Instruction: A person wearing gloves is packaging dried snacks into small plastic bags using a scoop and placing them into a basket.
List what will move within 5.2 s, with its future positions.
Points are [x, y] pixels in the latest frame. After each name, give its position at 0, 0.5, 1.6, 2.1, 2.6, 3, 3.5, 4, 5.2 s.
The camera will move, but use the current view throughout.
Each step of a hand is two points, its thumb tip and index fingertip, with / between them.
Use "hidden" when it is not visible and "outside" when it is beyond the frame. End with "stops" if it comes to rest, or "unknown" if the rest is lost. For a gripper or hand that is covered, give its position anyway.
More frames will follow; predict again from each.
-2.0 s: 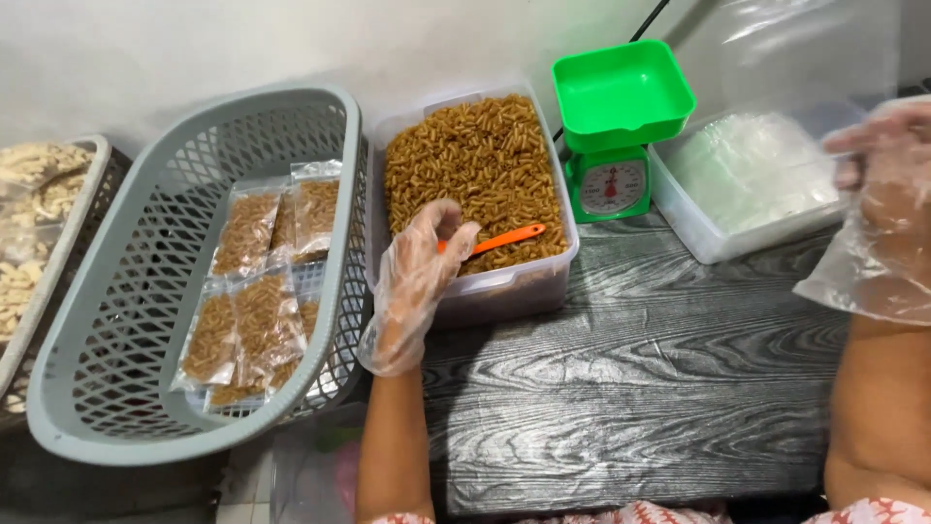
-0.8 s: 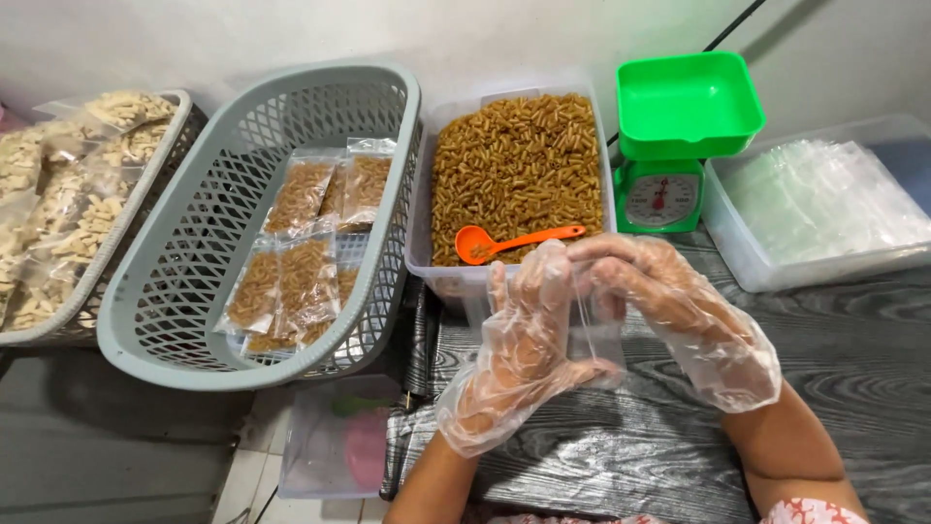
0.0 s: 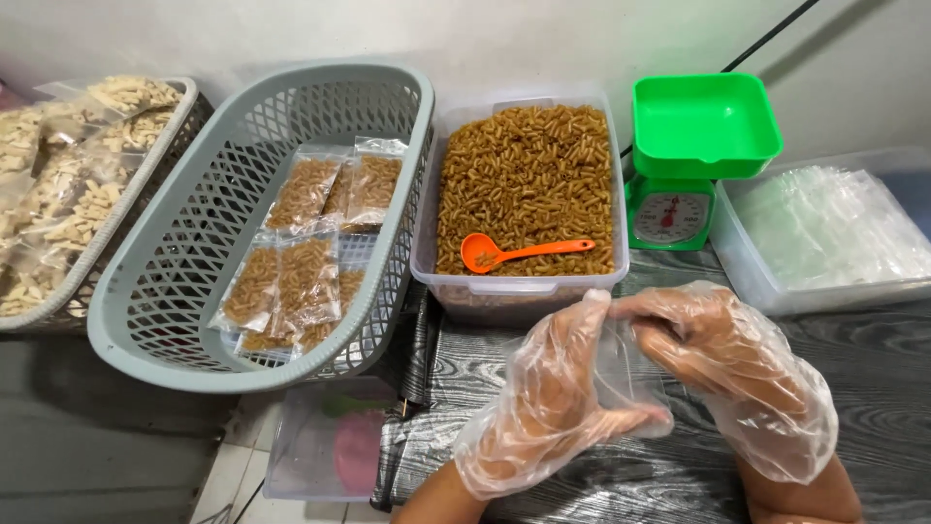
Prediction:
orange plastic scoop: [518, 253] [518, 253] [528, 247] [532, 200] [555, 210] [570, 169] [536, 170] [519, 175] [545, 155]
small clear zip bag: [623, 364] [539, 311] [472, 214] [481, 212] [492, 214] [497, 214] [498, 217] [499, 221] [498, 213]
left hand: [669, 419]/[595, 299] [578, 350]/[548, 274] [514, 239]/[454, 175] [522, 242]/[459, 176] [534, 259]/[463, 183] [531, 253]/[477, 177] [536, 258]/[474, 177] [538, 258]/[473, 178] [534, 250]/[476, 175]
right hand: [648, 329]/[609, 312] [610, 297]/[599, 288] [558, 248]/[590, 248] [571, 210]/[569, 199] [589, 200]/[583, 190] [629, 152]/[656, 147] [590, 236]/[614, 231] [572, 274]/[586, 264] [621, 204]/[643, 192]

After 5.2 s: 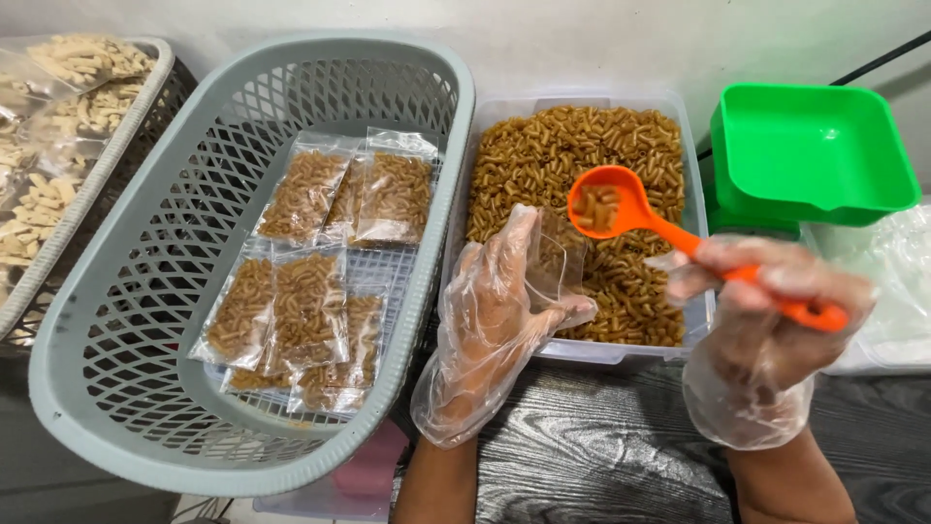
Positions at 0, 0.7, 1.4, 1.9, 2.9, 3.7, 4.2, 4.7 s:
orange plastic scoop: [672, 234] [640, 222] [686, 227] [638, 262] [680, 240] [646, 209] [656, 273] [657, 242]
right hand: [748, 291]/[781, 277] [645, 256]/[639, 238] [758, 228]/[776, 214] [679, 348]/[689, 352] [750, 223]/[771, 214] [669, 258]/[660, 244] [684, 239]/[677, 234] [723, 307]/[745, 298]

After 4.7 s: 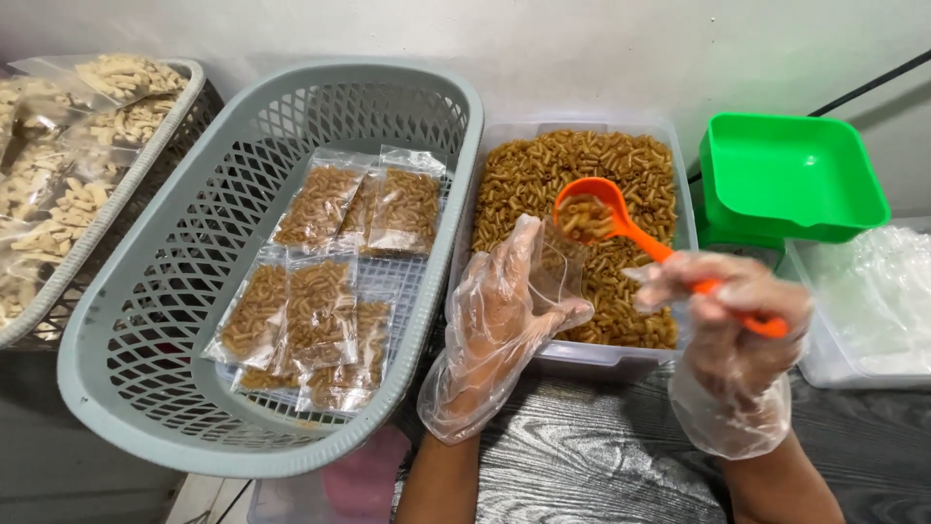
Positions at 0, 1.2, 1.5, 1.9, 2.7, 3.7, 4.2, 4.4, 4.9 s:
orange plastic scoop: [650, 246] [655, 278] [686, 249] [633, 264] [648, 272] [648, 218] [652, 290] [670, 269] [647, 261]
right hand: [709, 304]/[728, 294] [683, 252]/[683, 244] [756, 277]/[774, 267] [668, 351]/[675, 354] [681, 242]/[673, 248] [684, 285]/[674, 274] [675, 257]/[667, 260] [729, 235]/[736, 236] [702, 351]/[705, 343]

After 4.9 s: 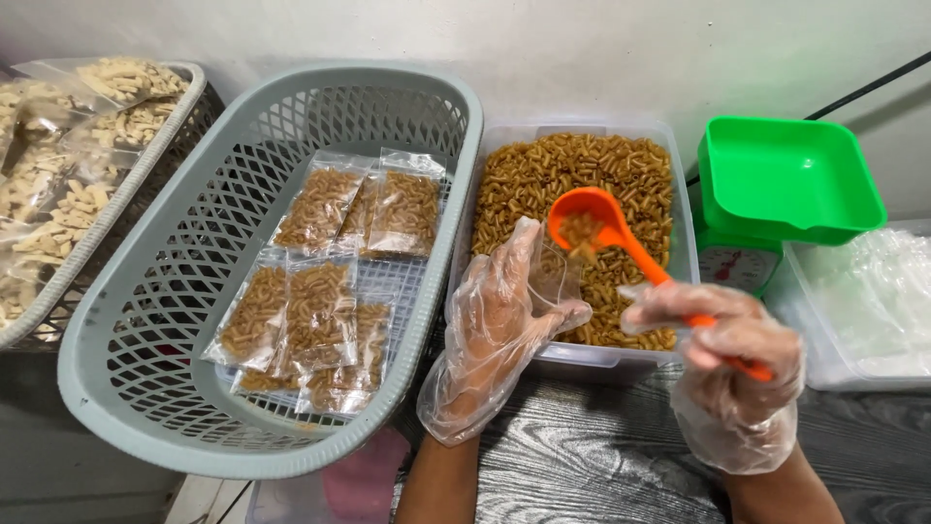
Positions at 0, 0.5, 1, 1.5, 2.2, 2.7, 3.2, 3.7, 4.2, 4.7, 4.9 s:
orange plastic scoop: [644, 262] [615, 243] [648, 279] [644, 255] [600, 269] [672, 258] [635, 262] [610, 271] [669, 263] [632, 267] [646, 245]
right hand: [699, 351]/[702, 343] [643, 270]/[626, 262] [702, 235]/[701, 243] [718, 329]/[709, 319] [633, 277]/[611, 278] [749, 242]/[757, 239] [698, 354]/[703, 345] [638, 287]/[616, 288] [737, 243]/[743, 243] [697, 351]/[690, 341] [708, 330]/[705, 320]

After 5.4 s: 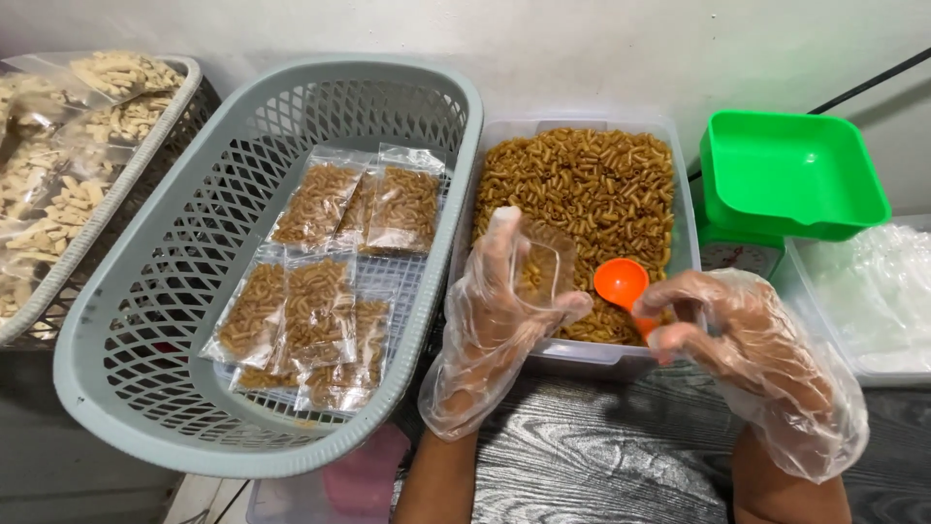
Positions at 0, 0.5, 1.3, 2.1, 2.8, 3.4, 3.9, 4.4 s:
orange plastic scoop: [634, 303] [645, 330] stops
small clear zip bag: [543, 265] [586, 271] [607, 242] [619, 243] [641, 250] [706, 221] [690, 231] [746, 214]
left hand: [590, 299]/[513, 213] [616, 339]/[552, 224] [579, 304]/[572, 236] [594, 318]/[573, 232] [610, 333]/[585, 243] [586, 299]/[554, 232] stops
right hand: [647, 330]/[639, 306] [623, 293]/[617, 282] [608, 300]/[606, 251] [594, 311]/[614, 228] [586, 307]/[615, 240] [738, 254]/[733, 242] [744, 256]/[733, 263] [757, 242]/[748, 202]

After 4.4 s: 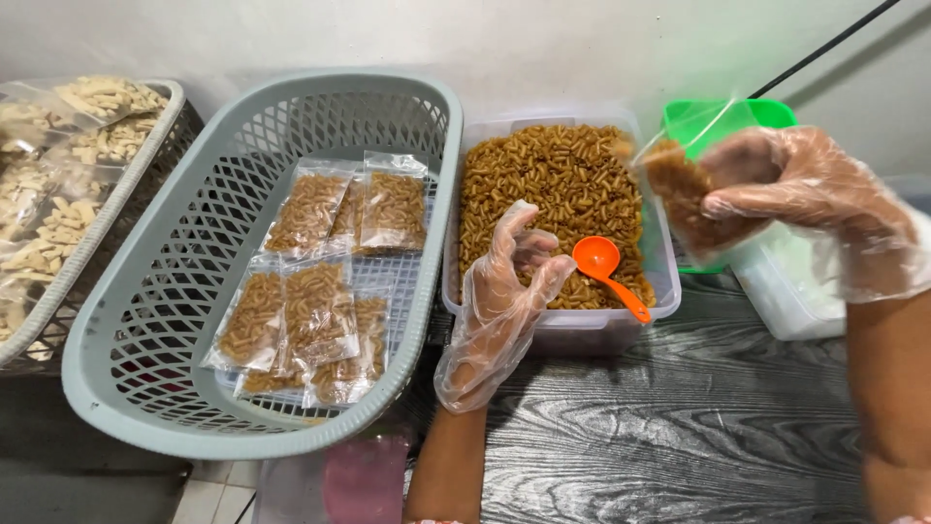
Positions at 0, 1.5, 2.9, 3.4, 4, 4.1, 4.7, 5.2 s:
small clear zip bag: [698, 182] [738, 146] [742, 139] [672, 133] [569, 268] [570, 272] [578, 280] [576, 279]
left hand: [566, 263]/[536, 210] [584, 277]/[567, 231] [588, 277]/[572, 232] [583, 264]/[558, 220] [539, 244]/[537, 249] [542, 248]/[538, 252] [561, 264]/[557, 261] [562, 272]/[558, 269]
right hand: [710, 204]/[700, 172] [771, 135]/[787, 125] [815, 128]/[808, 131] [739, 59]/[748, 69] [591, 230]/[590, 224] [591, 238]/[590, 232] [593, 268]/[584, 259] [588, 273]/[577, 270]

